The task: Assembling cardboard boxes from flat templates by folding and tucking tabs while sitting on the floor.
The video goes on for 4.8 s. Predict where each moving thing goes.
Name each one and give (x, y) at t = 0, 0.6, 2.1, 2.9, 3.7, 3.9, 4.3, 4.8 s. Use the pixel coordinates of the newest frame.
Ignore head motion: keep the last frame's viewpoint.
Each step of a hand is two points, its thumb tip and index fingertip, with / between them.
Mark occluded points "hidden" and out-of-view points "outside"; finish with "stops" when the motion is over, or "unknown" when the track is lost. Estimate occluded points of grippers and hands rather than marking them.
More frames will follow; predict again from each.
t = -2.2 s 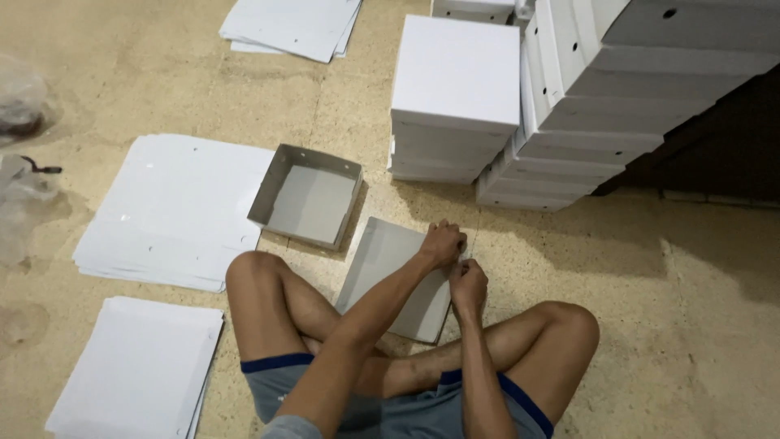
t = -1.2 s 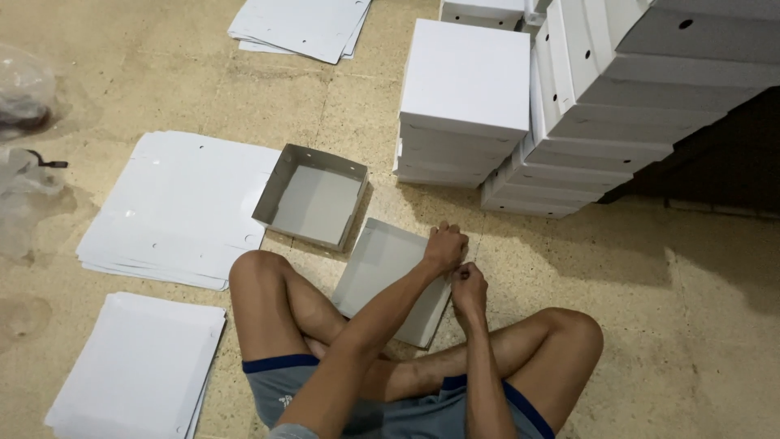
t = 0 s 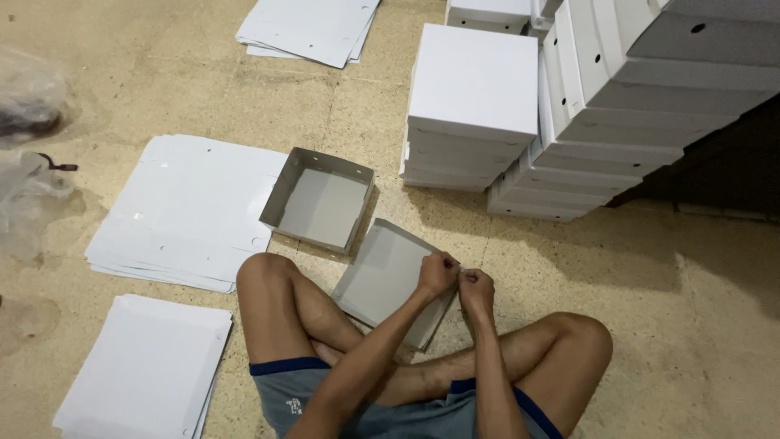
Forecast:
shallow grey cardboard box lid: (397, 284) (397, 281) (396, 282) (398, 290) (402, 289) (409, 285) (428, 270) (423, 264)
left hand: (457, 269)/(455, 269) (456, 269)/(458, 268) (454, 277)/(460, 271) (450, 289)/(458, 282) (455, 295)/(462, 282) (458, 299)/(466, 285) (463, 311)/(469, 302) (381, 294)/(372, 270)
right hand: (462, 276)/(459, 278) (466, 275)/(458, 275) (462, 274)/(457, 277) (459, 282)/(463, 293) (466, 281)/(469, 291) (472, 285)/(473, 294) (473, 298)/(487, 314) (471, 284)/(484, 280)

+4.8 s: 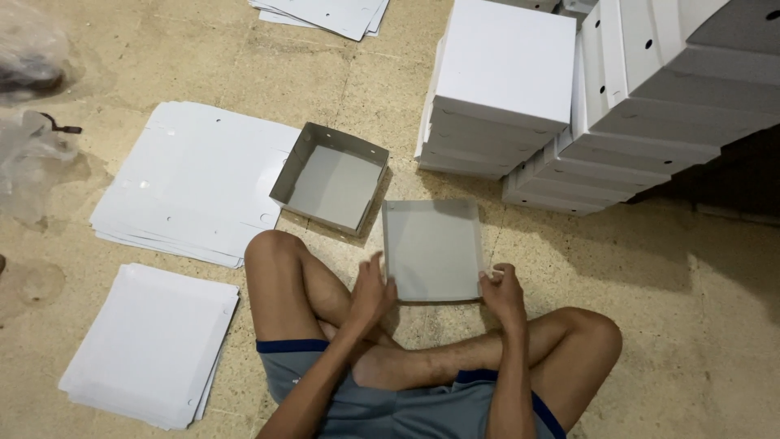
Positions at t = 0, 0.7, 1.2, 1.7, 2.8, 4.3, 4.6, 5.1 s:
shallow grey cardboard box lid: (433, 251) (438, 238) (441, 228) (442, 231) (442, 236) (423, 243) stops
left hand: (389, 280)/(381, 255) (398, 280)/(393, 283) (397, 268)/(401, 267) (394, 269)/(399, 270) (397, 272)/(397, 274) (440, 308)/(441, 288) (451, 309)/(448, 302) (447, 297)/(445, 293)
right hand: (481, 274)/(493, 270) (475, 290)/(473, 288) (479, 284)/(477, 279) (480, 285)/(478, 279) (478, 288)/(473, 289) (460, 295)/(462, 302) (456, 295)/(456, 302) (454, 294)/(450, 299)

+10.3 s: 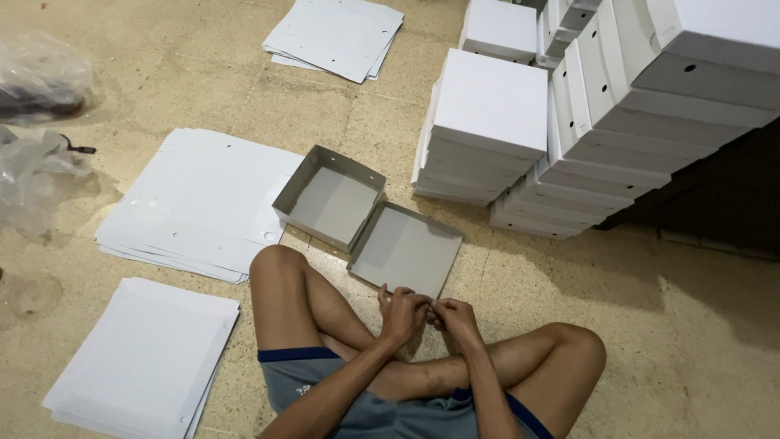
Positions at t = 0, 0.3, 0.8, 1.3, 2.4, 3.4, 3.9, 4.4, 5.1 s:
shallow grey cardboard box lid: (406, 252) (408, 254) (411, 256) (412, 259) (422, 269) stops
left hand: (425, 305)/(429, 305) (427, 308)/(431, 307) (427, 314)/(430, 313) (423, 310)/(425, 303) (371, 287)/(368, 289) stops
right hand: (431, 305)/(429, 308) (435, 309)/(433, 312) (434, 307)/(434, 318) (434, 312)/(437, 328) (444, 315)/(455, 320) (449, 313)/(456, 318) stops

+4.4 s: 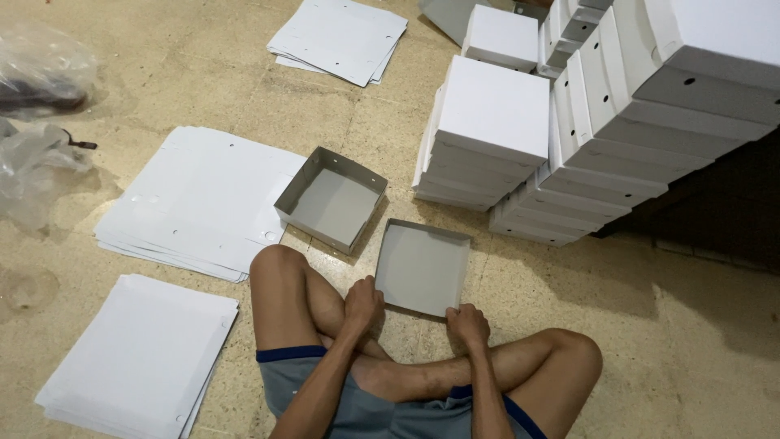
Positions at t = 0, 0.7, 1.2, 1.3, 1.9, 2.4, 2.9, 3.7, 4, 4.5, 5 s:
shallow grey cardboard box lid: (422, 268) (423, 267) (423, 267) (423, 266) (427, 274) (423, 277) (418, 282) (420, 292) (416, 291) stops
left hand: (376, 288)/(373, 294) (376, 287)/(373, 292) (376, 286)/(373, 291) (376, 285)/(373, 290) (380, 293)/(373, 301) (409, 286)/(393, 286) (460, 247)/(464, 240) (460, 246)/(459, 248) (465, 247)/(461, 248) (464, 254)/(455, 248) (464, 254)/(460, 254)
right hand: (448, 313)/(456, 322) (449, 313)/(455, 320) (451, 312)/(456, 323) (452, 311)/(455, 324) (452, 321)/(464, 327) (461, 289)/(473, 304) (471, 251)/(469, 254) (465, 255)/(461, 259) (467, 263)/(460, 262) stops

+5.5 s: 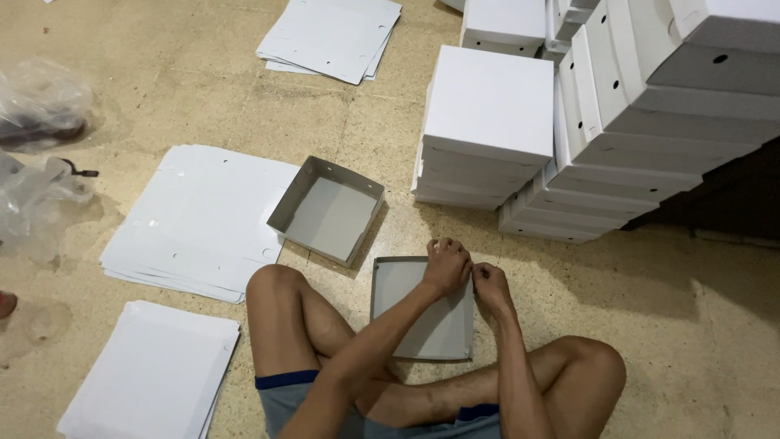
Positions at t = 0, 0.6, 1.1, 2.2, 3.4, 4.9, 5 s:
left hand: (469, 262)/(465, 263) (463, 266)/(463, 266) (460, 266)/(464, 266) (465, 272)/(467, 270) (465, 276)/(470, 270) (408, 273)/(405, 256) (395, 272)/(386, 252)

